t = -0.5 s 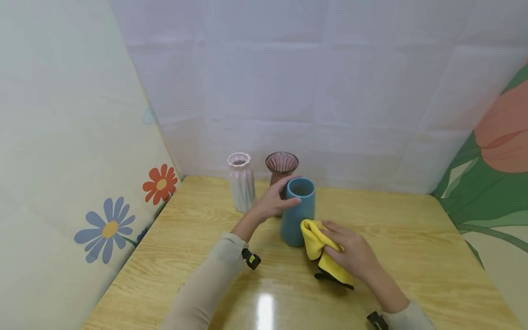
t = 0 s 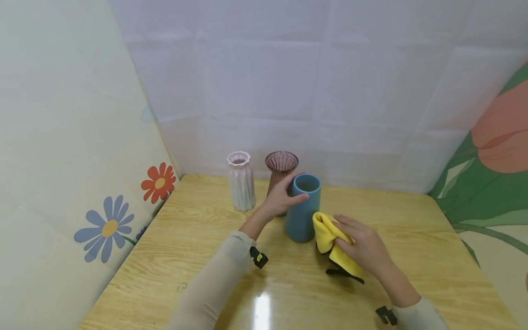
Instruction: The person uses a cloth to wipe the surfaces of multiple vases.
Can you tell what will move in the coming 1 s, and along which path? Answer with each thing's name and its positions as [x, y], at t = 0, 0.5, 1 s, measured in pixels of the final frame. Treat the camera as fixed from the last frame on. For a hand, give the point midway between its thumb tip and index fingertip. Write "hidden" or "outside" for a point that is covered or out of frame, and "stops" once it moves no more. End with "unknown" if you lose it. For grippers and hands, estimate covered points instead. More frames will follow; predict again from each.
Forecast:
blue ceramic vase: [303, 209] [307, 206] [311, 201]
yellow cleaning cloth: [335, 246] [347, 238] [360, 233]
left hand: [297, 184] [301, 180] [306, 177]
right hand: [325, 232] [339, 224] [353, 219]

